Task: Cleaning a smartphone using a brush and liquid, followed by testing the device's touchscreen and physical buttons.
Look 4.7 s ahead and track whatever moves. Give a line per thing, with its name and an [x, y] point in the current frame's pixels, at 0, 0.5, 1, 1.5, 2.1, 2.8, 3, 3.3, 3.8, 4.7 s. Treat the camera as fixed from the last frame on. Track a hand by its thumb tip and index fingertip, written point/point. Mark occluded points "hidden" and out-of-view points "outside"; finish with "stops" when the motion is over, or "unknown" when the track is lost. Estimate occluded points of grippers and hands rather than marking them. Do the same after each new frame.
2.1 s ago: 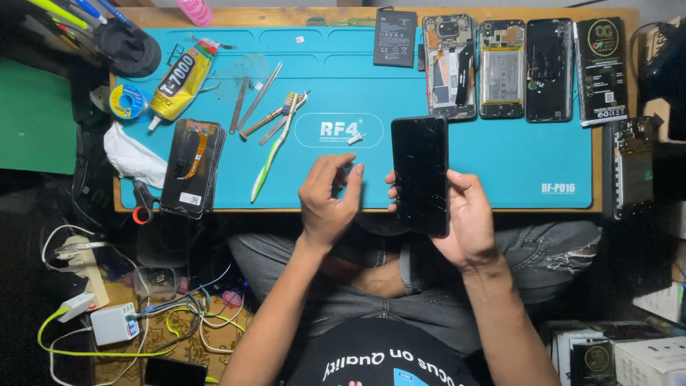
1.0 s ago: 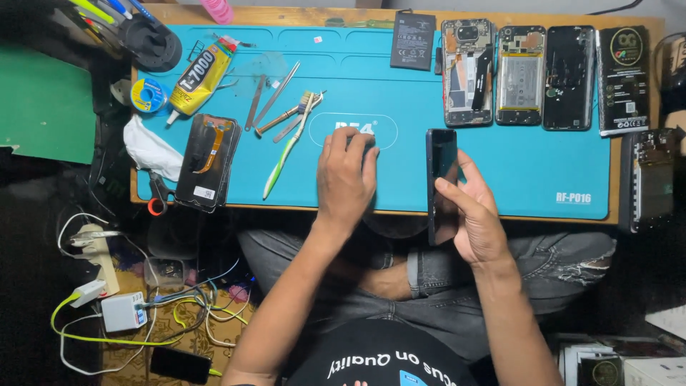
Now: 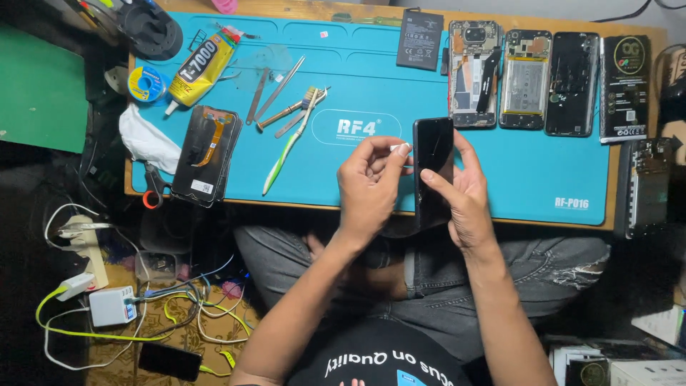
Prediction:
dark blue smartphone with cracked screen: [433, 174] [432, 173] [432, 172] [431, 167] [420, 166] [421, 165] [420, 165] [424, 163] [432, 163] [457, 171]
small white SIM ejector tool: [400, 148] [401, 150] [402, 147] [386, 142] [332, 114] stops
SIM card tray: hidden hidden hidden hidden hidden hidden [390, 136] [372, 132] [347, 132] [353, 135]
left hand: [404, 149]/[405, 143] [407, 151]/[406, 145] [405, 151]/[406, 142] [385, 146]/[385, 136] [384, 143]/[388, 143] [391, 141]/[385, 129] [384, 142]/[388, 133] [365, 138]/[372, 131] [342, 137]/[342, 125] [346, 141]/[344, 132]
right hand: [424, 172]/[448, 128] [422, 171]/[450, 128] [415, 173]/[456, 123] [412, 173]/[458, 119] [399, 177]/[443, 116] [400, 177]/[445, 115] [401, 176]/[444, 116] [403, 172]/[448, 114] [412, 171]/[458, 114] [465, 163]/[468, 118]

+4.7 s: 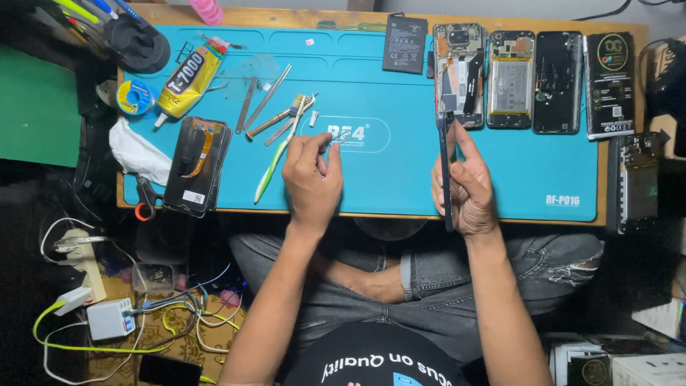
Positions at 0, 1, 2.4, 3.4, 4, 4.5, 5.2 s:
dark blue smartphone with cracked screen: [446, 172] [429, 210] [446, 219] [440, 214] [451, 222] [448, 217] [429, 239]
left hand: [334, 146]/[331, 137] [399, 176]/[406, 166] [409, 177]/[411, 180] [408, 189]/[412, 147] [411, 199]/[418, 162] [401, 189]/[404, 157] [393, 208]/[395, 193]
right hand: [452, 163]/[455, 118] [431, 195]/[414, 166] [441, 200]/[412, 184] [437, 208]/[451, 149] [474, 199]/[417, 194] [476, 187]/[408, 207] [424, 235]/[411, 181]

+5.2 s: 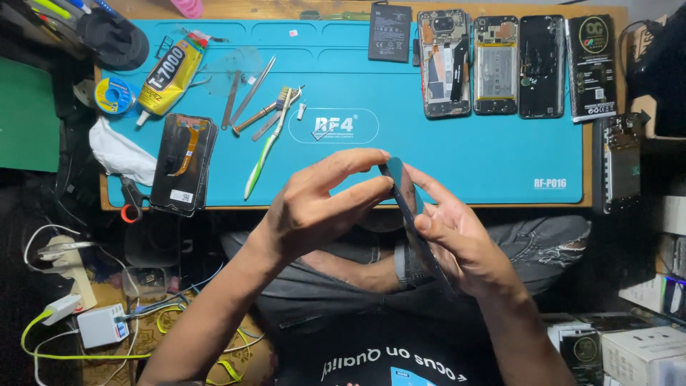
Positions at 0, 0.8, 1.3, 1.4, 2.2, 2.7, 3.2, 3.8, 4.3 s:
dark blue smartphone with cracked screen: [421, 227] [423, 223] [432, 219] [432, 219] [430, 202] [421, 197] [423, 195] [458, 159] [450, 164]
left hand: [383, 198]/[385, 182] [383, 188]/[390, 176] [392, 181]/[398, 165] [394, 180]/[398, 165] [394, 184]/[398, 158] [414, 221]/[405, 171] [443, 248]/[430, 177] [397, 198]/[385, 206] [387, 143]/[397, 125]
right hand: [416, 223]/[399, 169] [418, 213]/[403, 165] [422, 207]/[402, 161] [422, 206]/[401, 161] [420, 181]/[401, 146] [419, 178]/[403, 150] [429, 169]/[412, 142] [468, 145]/[477, 111] [453, 150]/[474, 104]

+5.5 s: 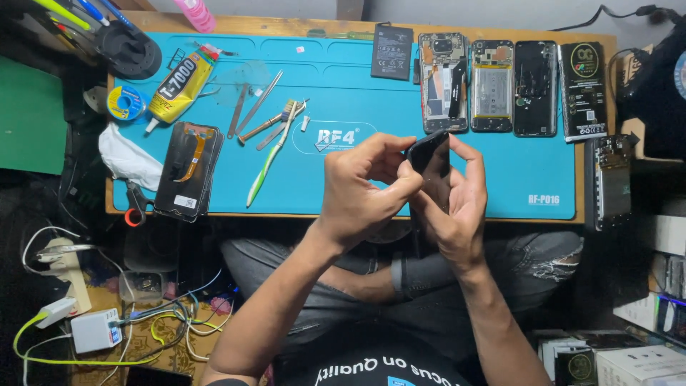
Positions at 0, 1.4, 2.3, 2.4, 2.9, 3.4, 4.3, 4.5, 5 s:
dark blue smartphone with cracked screen: [430, 191] [440, 143] [439, 132] [439, 132] [435, 129] [430, 125] [423, 177] [427, 173] [427, 172]
left hand: [406, 165]/[417, 143] [412, 171]/[421, 168] [413, 189]/[423, 172] [409, 191]/[421, 187] [414, 192]/[425, 177] [401, 173]/[411, 151] [376, 170]/[388, 162] [380, 173]/[393, 158] [389, 189]/[394, 173]
right hand: [412, 191]/[448, 138] [415, 126]/[466, 91] [418, 113]/[463, 86] [425, 110]/[464, 87] [431, 100]/[461, 86] [449, 107]/[439, 103] [412, 213]/[401, 146] [415, 204]/[409, 144] [406, 204]/[413, 141]

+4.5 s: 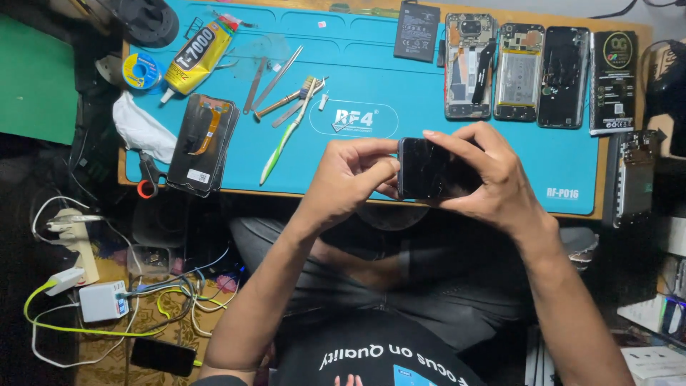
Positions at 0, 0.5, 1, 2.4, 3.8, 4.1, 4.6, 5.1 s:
dark blue smartphone with cracked screen: [444, 168] [444, 167] [443, 157] [421, 182] [448, 162] [456, 154] [463, 148] [439, 162]
left hand: [394, 166]/[409, 150] [402, 182]/[409, 166] [400, 175]/[413, 157] [394, 156]/[404, 154] [426, 185]/[430, 185] [429, 198]/[437, 195] [429, 204]/[438, 198] [433, 177]/[436, 143]
right hand: [427, 199]/[427, 136] [418, 198]/[431, 132] [415, 190]/[433, 122] [417, 167]/[428, 131] [432, 147]/[469, 115] [436, 142]/[476, 115] [450, 134]/[486, 113] [424, 167]/[467, 124]

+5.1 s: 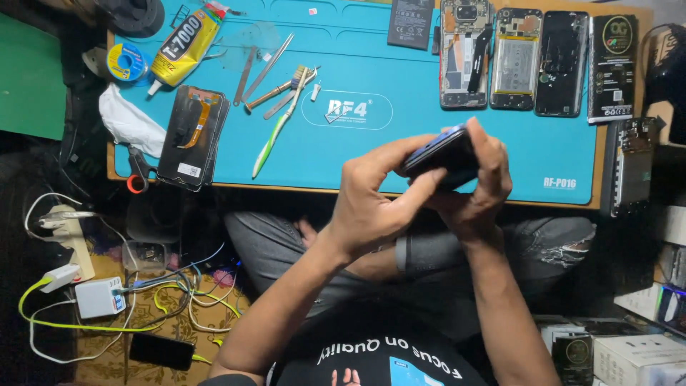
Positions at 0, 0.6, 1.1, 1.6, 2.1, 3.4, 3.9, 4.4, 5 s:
dark blue smartphone with cracked screen: [443, 158] [456, 141] [452, 143] [454, 143] [452, 142] [426, 154] [432, 149] [437, 159] [431, 168]
left hand: [437, 174]/[439, 138] [434, 201]/[438, 171] [416, 198]/[425, 172] [413, 193]/[430, 170] [409, 193]/[421, 167] [405, 130]/[413, 118] [394, 136]/[395, 133] [397, 161]/[414, 125] [391, 148]/[402, 141]
right hand: [427, 163]/[472, 118] [456, 156]/[479, 99] [435, 167]/[477, 99] [463, 156]/[463, 114] [455, 159]/[472, 108] [417, 204]/[435, 109] [433, 194]/[427, 109] [449, 197]/[433, 127] [450, 198]/[424, 136]

